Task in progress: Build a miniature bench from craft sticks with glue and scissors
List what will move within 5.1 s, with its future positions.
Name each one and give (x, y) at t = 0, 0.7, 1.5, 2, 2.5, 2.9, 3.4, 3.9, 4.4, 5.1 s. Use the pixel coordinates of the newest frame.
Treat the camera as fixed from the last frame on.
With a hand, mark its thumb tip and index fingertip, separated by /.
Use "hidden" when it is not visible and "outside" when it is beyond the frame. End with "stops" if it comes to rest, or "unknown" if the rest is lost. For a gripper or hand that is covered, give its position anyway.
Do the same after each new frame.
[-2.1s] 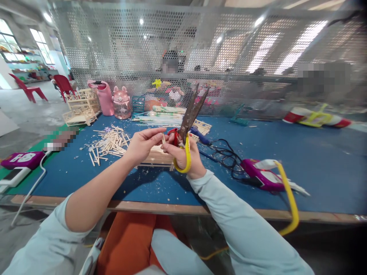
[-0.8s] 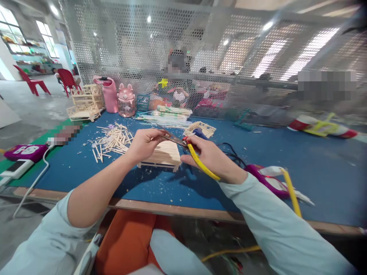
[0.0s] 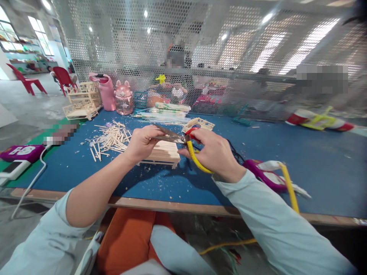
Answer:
scissors with red and yellow handles: (185, 139) (188, 119) (206, 119) (202, 122) (194, 126) (197, 125) (187, 136) (184, 140) stops
short wooden stick: (164, 135) (167, 136) (173, 133) (171, 132) (165, 130) (165, 138) stops
left hand: (160, 136)/(168, 140) (169, 135)/(168, 142) (169, 133)/(168, 139) (169, 136)/(168, 132) (167, 131)/(171, 132) (172, 136)/(170, 141) (175, 139)/(169, 144) (174, 138)/(170, 143) (172, 137)/(168, 141) (171, 135)/(169, 139)
right hand: (177, 150)/(186, 141) (167, 130)/(179, 132) (179, 128)/(188, 129) (178, 128)/(186, 130) (169, 132)/(177, 134) (173, 143)/(182, 132) (166, 154)/(175, 141) (163, 156)/(179, 143) stops

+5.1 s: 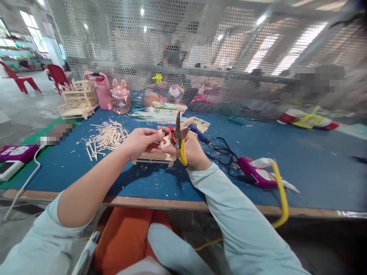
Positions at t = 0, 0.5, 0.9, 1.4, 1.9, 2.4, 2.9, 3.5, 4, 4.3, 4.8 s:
scissors with red and yellow handles: (179, 139) (180, 140) (195, 124) (197, 122) (193, 123) (189, 126) (193, 146) (191, 142) (189, 138) stops
short wooden stick: (161, 137) (162, 140) (160, 136) (157, 134) (156, 133) (155, 133) (155, 129) (149, 125) (154, 121) (148, 120) (156, 126)
left hand: (167, 134)/(165, 138) (167, 139)/(165, 141) (164, 134)/(164, 139) (160, 131)/(159, 135) (159, 130)/(158, 133) (157, 131)/(157, 133) (160, 124)/(157, 129) (151, 124)/(151, 129) (157, 120)/(156, 125) (151, 118)/(151, 120) (159, 122)/(158, 126)
right hand: (160, 155)/(172, 143) (166, 149)/(173, 142) (174, 133)/(181, 131) (181, 121)/(184, 129) (177, 125)/(180, 130) (173, 126)/(176, 134) (190, 152)/(202, 154) (153, 128)/(149, 125) (162, 125)/(161, 113) (177, 127)/(176, 125) (166, 128)/(158, 125)

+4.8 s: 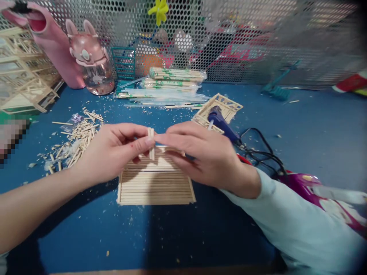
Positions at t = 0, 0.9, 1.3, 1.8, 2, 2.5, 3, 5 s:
miniature slatted wooden bench: (156, 177) (156, 177) (154, 173) (156, 171) (145, 158) (170, 148) (174, 152) (167, 175)
short wooden stick: (151, 143) (126, 160) (127, 159) (119, 153) (103, 175) (130, 203) (129, 183) hidden
short wooden stick: (153, 143) (128, 160) (129, 159) (121, 153) (106, 175) (133, 205) (130, 183) hidden
left hand: (158, 137)/(155, 142) (130, 157)/(132, 159) (131, 156)/(133, 158) (124, 148)/(126, 151) (103, 168)/(109, 173) (131, 210)/(138, 210) (130, 184)/(133, 189) (214, 156)/(275, 140)
right hand: (171, 147)/(155, 142) (168, 208)/(174, 153) (160, 217)/(163, 155) (175, 155)/(178, 142) (179, 165)/(182, 135) (200, 149)/(195, 142) (184, 140)/(180, 148) (138, 61)/(144, 99)

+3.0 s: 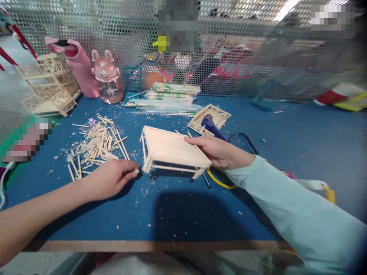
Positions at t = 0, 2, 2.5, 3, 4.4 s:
miniature slatted wooden bench: (173, 150) (167, 161) (167, 161) (162, 161) (161, 159)
short wooden stick: (136, 172) hidden hidden hidden (136, 133)
short wooden stick: (138, 172) hidden hidden hidden (186, 133)
left hand: (138, 172)/(139, 178) (202, 147)/(241, 135) (142, 123)/(139, 104) (141, 152)/(139, 137) (139, 138)/(140, 136)
right hand: (181, 139)/(178, 146) (147, 79)/(150, 106) (192, 115)/(191, 127) (187, 156)/(192, 168) (184, 132)/(178, 135)

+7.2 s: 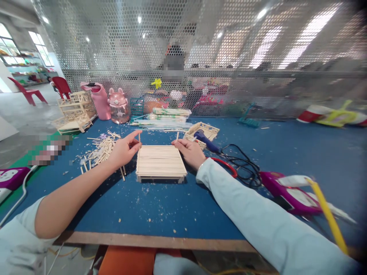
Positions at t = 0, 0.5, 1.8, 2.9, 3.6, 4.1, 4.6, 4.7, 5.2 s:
scissors with red and yellow handles: (217, 161) (217, 161) (217, 161) (217, 161) (217, 161) (217, 161) (217, 161) (203, 162) (208, 158)
short wooden stick: (139, 139) (150, 131) (162, 141) (163, 155) (160, 153) (161, 155) (154, 146) (153, 146) (149, 144)
short wooden stick: (177, 137) (178, 128) (163, 141) (164, 155) (161, 153) (163, 155) (155, 146) (154, 146) (151, 143)
left hand: (140, 145)/(142, 132) (154, 139)/(149, 126) (165, 146)/(167, 145) (167, 151)/(167, 153) (164, 146)/(164, 149) (165, 153)/(167, 153) (157, 145)/(158, 144) (156, 144)/(157, 144) (153, 138)/(154, 140)
right hand: (173, 142)/(170, 146) (173, 133)/(170, 134) (163, 148)/(166, 148) (158, 169)/(156, 145) (163, 167)/(161, 141) (163, 165)/(157, 148) (207, 161)/(211, 158) (212, 169)/(213, 163) (214, 167)/(207, 152)

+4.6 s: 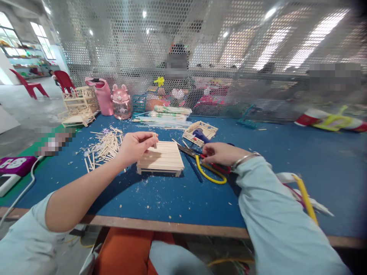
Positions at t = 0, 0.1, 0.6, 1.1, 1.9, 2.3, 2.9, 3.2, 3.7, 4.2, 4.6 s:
scissors with red and yellow handles: (200, 157) (199, 156) (207, 153) (176, 127) (170, 139) (175, 135) (181, 136) (175, 143) (172, 145) (179, 139) (177, 145)
left hand: (157, 139)/(158, 139) (157, 138)/(158, 138) (154, 132)/(155, 135) (159, 142)/(160, 142) (161, 143)/(163, 143) (162, 143)/(164, 140) (155, 140)/(157, 142) (158, 146)/(161, 145) (153, 148)/(161, 146) (156, 144)/(159, 144) (155, 146)/(159, 146)
right hand: (204, 157)/(207, 154) (208, 165)/(209, 159) (210, 162)/(205, 149) (162, 140)/(166, 127) (153, 154)/(163, 135) (154, 147)/(167, 132) (173, 145)/(171, 134) (177, 152)/(167, 139) (177, 153)/(165, 137) (183, 145)/(171, 133) (187, 146)/(172, 138)

